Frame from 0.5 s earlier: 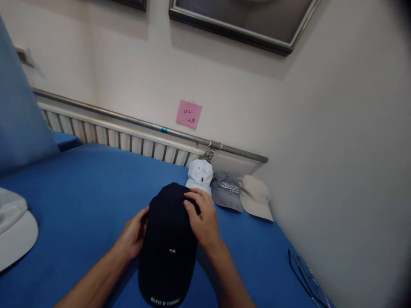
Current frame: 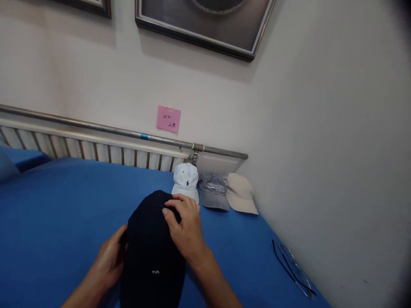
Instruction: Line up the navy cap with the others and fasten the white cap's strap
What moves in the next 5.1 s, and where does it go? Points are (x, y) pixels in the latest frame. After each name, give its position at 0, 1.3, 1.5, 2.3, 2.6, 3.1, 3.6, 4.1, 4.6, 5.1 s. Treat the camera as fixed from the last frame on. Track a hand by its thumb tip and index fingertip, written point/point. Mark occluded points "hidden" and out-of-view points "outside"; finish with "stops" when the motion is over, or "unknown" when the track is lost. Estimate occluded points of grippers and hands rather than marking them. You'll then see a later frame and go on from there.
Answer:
navy baseball cap: (154, 252) (160, 239) (159, 246) (157, 253) (157, 254) (159, 253) (163, 239) (156, 223) stops
left hand: (138, 229)/(140, 224) (131, 219)/(136, 223) (133, 220)/(141, 221) unknown

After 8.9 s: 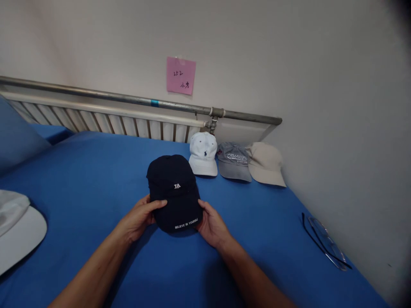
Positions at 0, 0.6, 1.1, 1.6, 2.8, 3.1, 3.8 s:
navy baseball cap: (175, 194) (175, 194) (175, 194) (175, 194) (172, 217) (167, 221) (168, 226)
left hand: (169, 201)/(168, 195) (169, 200)/(167, 194) (169, 200)/(168, 194) (169, 200)/(168, 194) (158, 195)/(162, 191) (152, 194)/(156, 193) (148, 195)/(153, 191)

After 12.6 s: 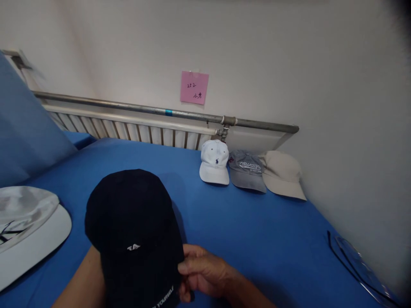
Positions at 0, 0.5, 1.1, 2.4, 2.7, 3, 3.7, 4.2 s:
navy baseball cap: (135, 237) (149, 228) (176, 175) (184, 157) stops
right hand: (178, 269)/(171, 261) (186, 254)/(179, 244) (191, 196)/(191, 193) (189, 169)/(196, 173) (189, 173)/(195, 176) (189, 176)/(193, 174) (185, 205)/(184, 200) (181, 228)/(182, 224)

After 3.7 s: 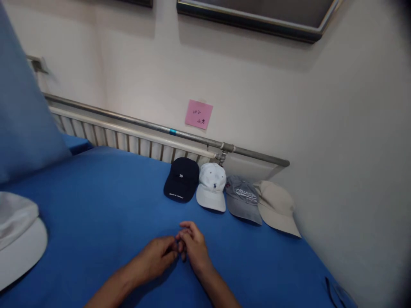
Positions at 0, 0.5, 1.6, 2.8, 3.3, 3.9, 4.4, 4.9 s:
white CK cap: (18, 235) (18, 235) (15, 215) (174, 243) (177, 238) (171, 245) (178, 247) (180, 248)
left hand: (176, 251)/(176, 257) (160, 243)/(161, 242) outside unknown
right hand: (182, 233)/(181, 226) (177, 262)/(177, 256) (182, 291)/(180, 283) (225, 303)/(227, 300) (215, 259)/(217, 265) (203, 246)/(203, 246) (232, 275)/(229, 260) (180, 297)/(177, 292)

